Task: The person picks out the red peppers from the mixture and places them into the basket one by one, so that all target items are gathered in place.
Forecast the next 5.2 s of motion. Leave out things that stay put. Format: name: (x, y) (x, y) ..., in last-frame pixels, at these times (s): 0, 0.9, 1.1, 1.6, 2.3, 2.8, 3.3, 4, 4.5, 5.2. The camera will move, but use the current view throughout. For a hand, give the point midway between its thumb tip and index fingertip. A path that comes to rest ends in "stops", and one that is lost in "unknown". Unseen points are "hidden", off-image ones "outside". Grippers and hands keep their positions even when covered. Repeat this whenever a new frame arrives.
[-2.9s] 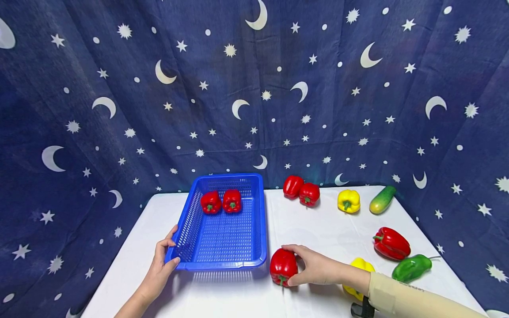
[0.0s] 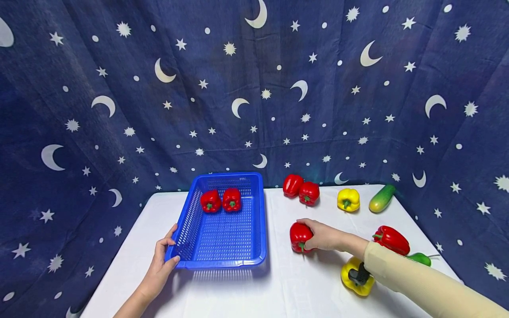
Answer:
red bell pepper: (301, 238) (300, 237) (299, 235) (300, 215) (284, 195) (260, 194) (246, 196) (230, 196) (220, 196) (207, 207)
right hand: (302, 237) (301, 236) (301, 234) (301, 213) (285, 194) (260, 192) (246, 194) (230, 194) (220, 195) (208, 205)

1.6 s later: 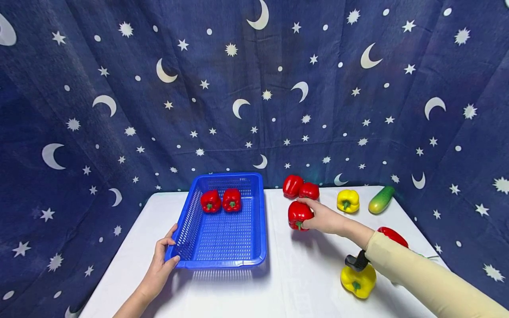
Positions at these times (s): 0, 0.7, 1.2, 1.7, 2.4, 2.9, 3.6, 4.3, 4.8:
red bell pepper: (300, 216) (284, 195) (260, 194) (247, 196) (231, 196) (220, 196) (207, 206) (207, 217) (208, 220)
right hand: (301, 214) (285, 195) (261, 193) (246, 194) (231, 194) (220, 195) (208, 205) (209, 215) (209, 218)

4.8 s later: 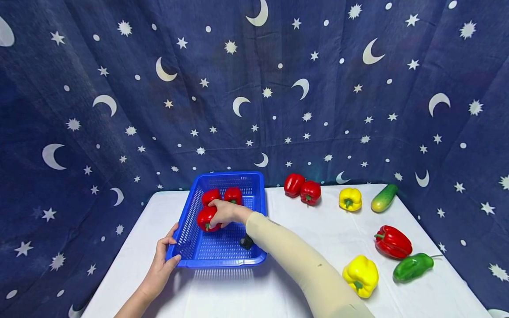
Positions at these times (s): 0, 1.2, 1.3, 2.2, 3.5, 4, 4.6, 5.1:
right hand: (210, 217) (209, 220) (209, 220) (218, 206) (269, 188) (296, 183) (317, 178) (319, 183)

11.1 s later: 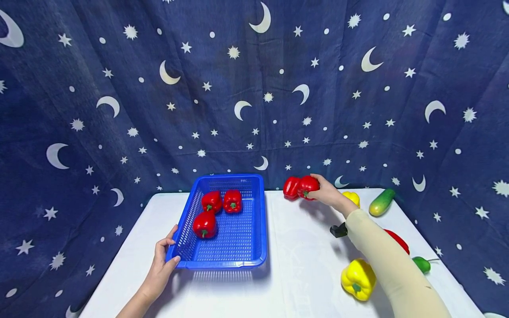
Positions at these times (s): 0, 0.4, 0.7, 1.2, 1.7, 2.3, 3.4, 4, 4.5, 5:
red bell pepper: (308, 187) (301, 184) (294, 183) (281, 184) (265, 192) (249, 199) (228, 209) (226, 214) (225, 222) (226, 224)
right hand: (312, 185) (304, 182) (297, 181) (283, 184) (267, 190) (250, 199) (230, 209) (228, 214) (228, 220) (227, 221)

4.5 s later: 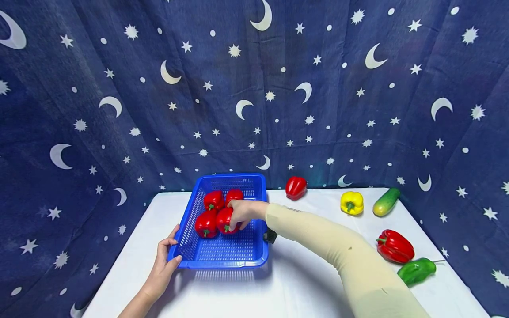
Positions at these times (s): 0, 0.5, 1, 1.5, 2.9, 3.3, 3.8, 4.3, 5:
right hand: (229, 220) (228, 221) (231, 220) (232, 217) (242, 194) (247, 191) (270, 186) (311, 190) (359, 214)

